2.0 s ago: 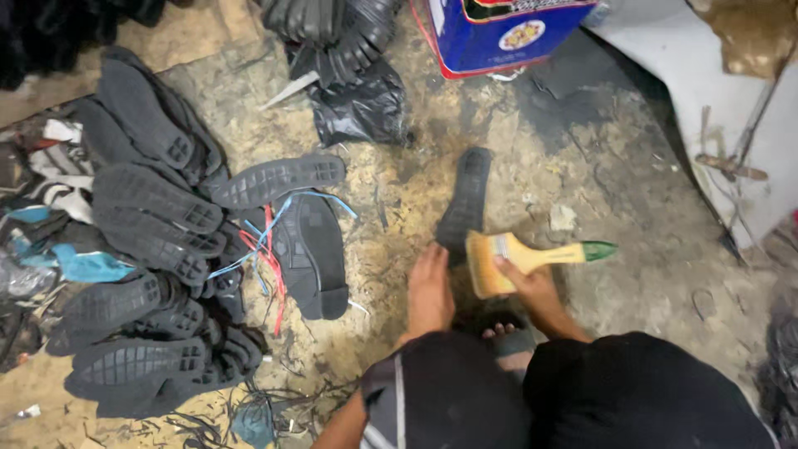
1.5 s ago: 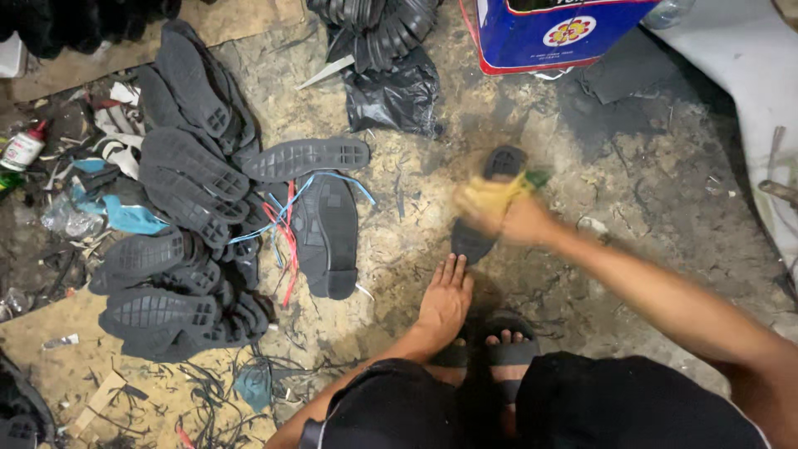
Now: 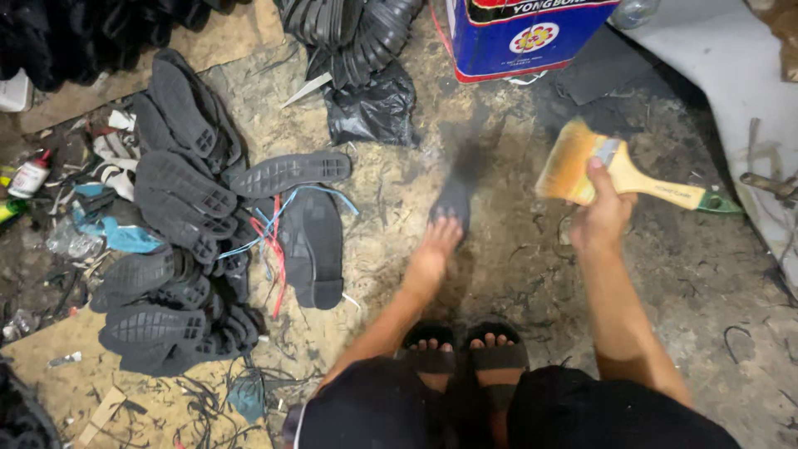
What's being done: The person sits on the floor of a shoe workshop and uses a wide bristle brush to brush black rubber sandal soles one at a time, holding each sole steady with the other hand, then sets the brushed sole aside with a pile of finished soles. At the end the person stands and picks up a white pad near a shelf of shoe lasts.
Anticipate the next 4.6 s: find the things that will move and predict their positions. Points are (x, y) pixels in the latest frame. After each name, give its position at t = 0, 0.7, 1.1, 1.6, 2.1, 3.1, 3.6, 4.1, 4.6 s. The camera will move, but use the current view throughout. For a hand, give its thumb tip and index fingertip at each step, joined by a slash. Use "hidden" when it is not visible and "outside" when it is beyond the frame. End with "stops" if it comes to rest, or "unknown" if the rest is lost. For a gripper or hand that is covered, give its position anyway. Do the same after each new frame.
wide bristle brush with wooden handle: (614, 172) (546, 187) (572, 180) (471, 177) (490, 142) (477, 162) (529, 132) (550, 172) (539, 182)
black rubber sole: (459, 187) (495, 221) (460, 200) (452, 211) (456, 208) (456, 211) (457, 198) (313, 197) (133, 269)
black rubber sole: (314, 247) (314, 247) (314, 247) (314, 247) (314, 247) (314, 247) (314, 247) (319, 233) (323, 219)
left hand: (444, 246)/(464, 215) (473, 273)/(473, 199) (447, 253)/(431, 214) (442, 293)/(436, 256) (441, 293)/(437, 257) (436, 294)/(434, 256) (451, 262)/(439, 226) (274, 218)/(290, 224) (328, 240)/(305, 226)
right hand: (597, 161)/(606, 150) (498, 214)/(494, 203) (543, 176)/(554, 171) (461, 195)/(467, 188) (496, 126)/(495, 117) (479, 132)/(491, 129) (504, 134)/(523, 125) (532, 172)/(544, 157) (518, 180)/(526, 168)

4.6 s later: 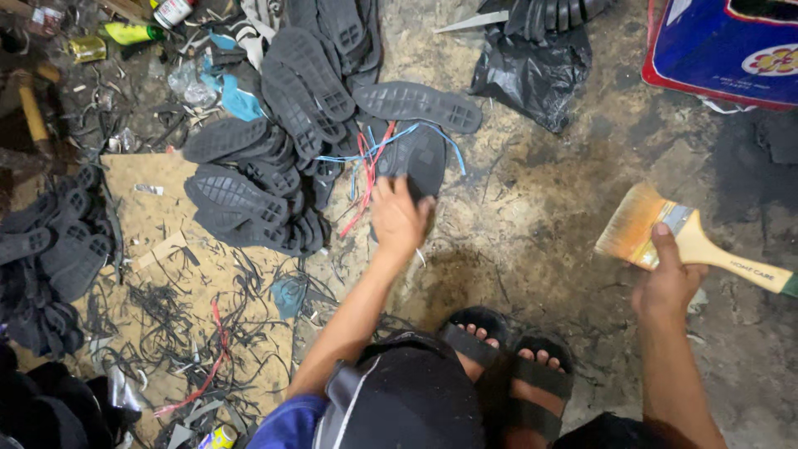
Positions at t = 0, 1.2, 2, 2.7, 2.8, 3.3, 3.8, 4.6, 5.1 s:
wide bristle brush with wooden handle: (683, 239) (663, 183) (676, 161) (703, 262) (738, 268) (769, 266) (631, 249) (727, 194) (738, 286)
black rubber sole: (414, 172) (566, 222) (568, 225) (597, 231) (609, 241) (635, 230) (617, 224) (604, 229) (620, 224)
left hand: (418, 197)/(403, 174) (504, 296)/(514, 263) (503, 290)/(512, 264) (591, 207)/(582, 199) (593, 200)/(589, 197) (617, 238)/(611, 223) (520, 297)/(534, 275) (530, 290)/(533, 270) (577, 230)/(571, 219)
right hand: (658, 226)/(673, 216) (620, 195)/(627, 191) (635, 181)/(634, 180) (671, 248)/(687, 246) (711, 250)/(727, 249) (747, 245)/(780, 245) (606, 243)/(616, 238) (707, 187)/(712, 190) (716, 266)/(732, 269)

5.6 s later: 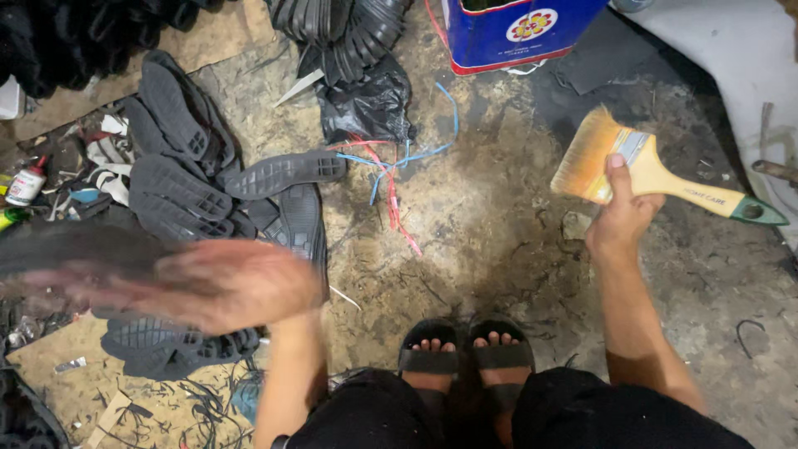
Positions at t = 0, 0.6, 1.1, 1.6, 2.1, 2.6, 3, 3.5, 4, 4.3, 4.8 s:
wide bristle brush with wooden handle: (643, 170) (636, 177) (631, 174) (482, 227) (522, 158) (545, 196) (478, 231) (498, 171) (560, 183) (560, 163) (568, 169)
black rubber sole: (87, 253) (315, 143) (485, 220) (448, 212) (447, 221) (487, 202) (482, 190) (472, 205) (475, 175) (304, 169) (118, 282)
left hand: (257, 291)/(168, 291) (276, 196)/(272, 179) (455, 267)/(465, 246) (415, 251)/(421, 237) (424, 249)/(436, 230) (464, 271)/(466, 224) (447, 283)/(447, 255) (451, 280)/(447, 270) (456, 215)/(449, 198) (268, 225)/(282, 215) (321, 261)/(289, 242)
right hand: (616, 160)/(635, 153) (606, 168)/(630, 157) (599, 170)/(619, 154) (466, 234)/(471, 215) (493, 172)/(499, 163) (525, 194)/(519, 190) (478, 227)/(488, 213) (484, 184)/(483, 172) (535, 188)/(544, 171) (545, 169)/(551, 157) (550, 175)/(555, 162)

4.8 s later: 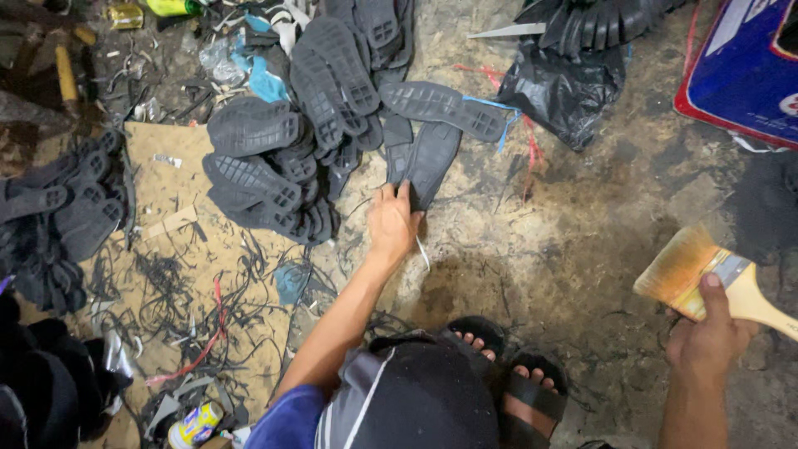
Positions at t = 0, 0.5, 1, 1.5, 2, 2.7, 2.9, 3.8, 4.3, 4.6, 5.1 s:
wide bristle brush with wooden handle: (731, 287) (734, 287) (596, 295) (565, 305) (667, 264) (796, 332) (749, 306) (710, 217) (714, 318) outside (740, 313)
black rubber sole: (428, 168) (587, 229) (630, 261) (619, 261) (609, 265) (656, 250) (614, 248) (587, 244) (599, 237) (380, 49) (582, 254)
left hand: (421, 217)/(404, 183) (535, 222)/(554, 223) (537, 324)/(555, 298) (527, 330)/(540, 303) (535, 329)/(551, 300) (640, 272)/(634, 251) (562, 279)/(558, 247) (533, 301)/(543, 277) (560, 234)/(563, 231) (398, 127)/(380, 74) (566, 280)/(573, 267)
right hand: (705, 281)/(719, 271) (704, 275)/(716, 267) (582, 296)/(593, 291) (572, 300)/(576, 278) (639, 264)/(649, 250) (765, 310)/(786, 307) (720, 283)/(739, 282) (684, 211)/(681, 218) (688, 297)/(699, 293) (761, 305)/(781, 299) (708, 292)/(730, 283)

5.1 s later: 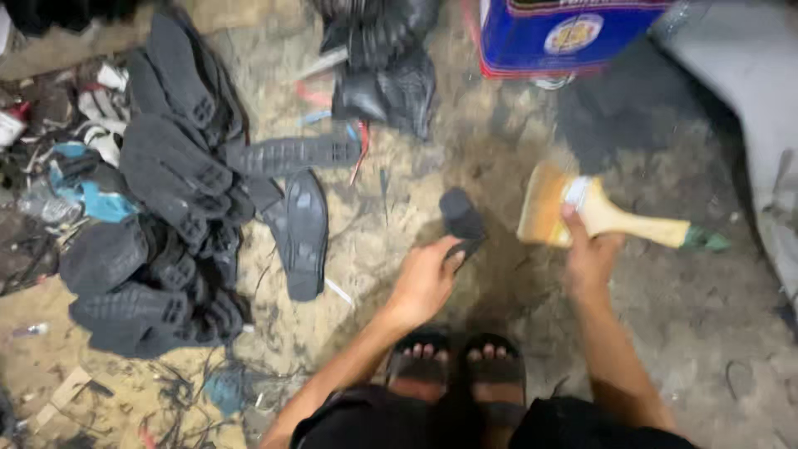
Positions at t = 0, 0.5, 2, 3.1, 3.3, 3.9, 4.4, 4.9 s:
wide bristle brush with wooden handle: (596, 213) (553, 217) (571, 199) (548, 202) (556, 203) (557, 206) (578, 223) (522, 175)
black rubber sole: (461, 224) (494, 220) (441, 198) (122, 252) (138, 270) stops
black rubber sole: (294, 155) (294, 155) (294, 155) (294, 155) (294, 155) (355, 113) (475, 217) (465, 227)
left hand: (460, 253)/(462, 239) (471, 278)/(478, 223) (397, 226)/(397, 217) (235, 278)/(248, 258) (344, 226)/(345, 207) (375, 123)/(358, 104) (442, 281)/(429, 245) (449, 327)/(448, 282)
right hand: (567, 209)/(579, 193) (529, 215)/(532, 204) (547, 202)/(557, 188) (531, 207)/(539, 191) (539, 206)/(549, 194) (540, 211)/(549, 194) (551, 222)/(561, 215) (503, 193)/(506, 181)

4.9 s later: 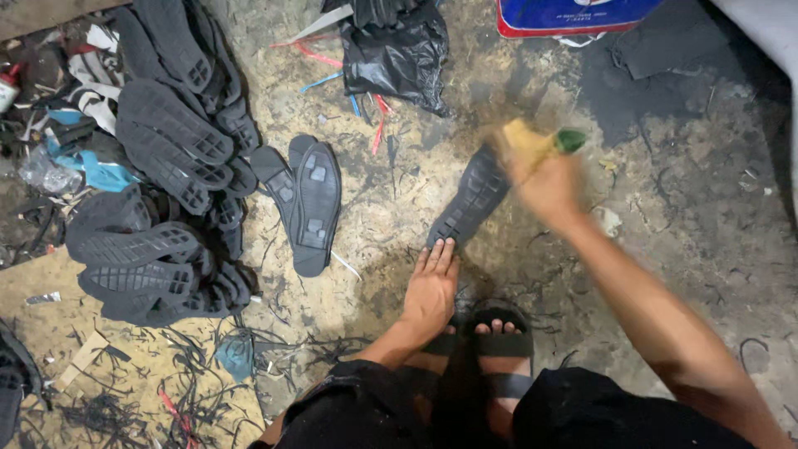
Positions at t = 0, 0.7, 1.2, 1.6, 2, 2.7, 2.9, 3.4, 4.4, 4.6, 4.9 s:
wide bristle brush with wooden handle: (534, 145) (542, 154) (598, 211) (671, 182) (672, 182) (671, 185) (676, 192) (479, 229) (564, 121) (531, 152) (569, 149)
black rubber sole: (471, 200) (471, 202) (480, 198) (74, 72) (494, 175) (476, 152) (465, 180) (451, 203) (459, 209) (456, 220) (488, 214)
left hand: (452, 302)/(452, 256) (437, 283)/(439, 259) (507, 177)/(507, 133) (239, 58)/(193, 46) (460, 228)/(489, 204) (443, 218)/(465, 180) (445, 227)/(455, 200) (442, 257)/(446, 257) (438, 264)/(444, 261) (442, 271)/(445, 264) (472, 266)/(482, 226)
right hand: (512, 164)/(516, 151) (521, 168)/(530, 152) (571, 204)/(577, 196) (646, 172)/(661, 167) (649, 179)/(670, 178) (649, 180)/(666, 178) (645, 182)/(665, 173) (477, 222)/(484, 209) (528, 140)/(536, 130) (518, 157)/(528, 143) (548, 155)/(550, 149)

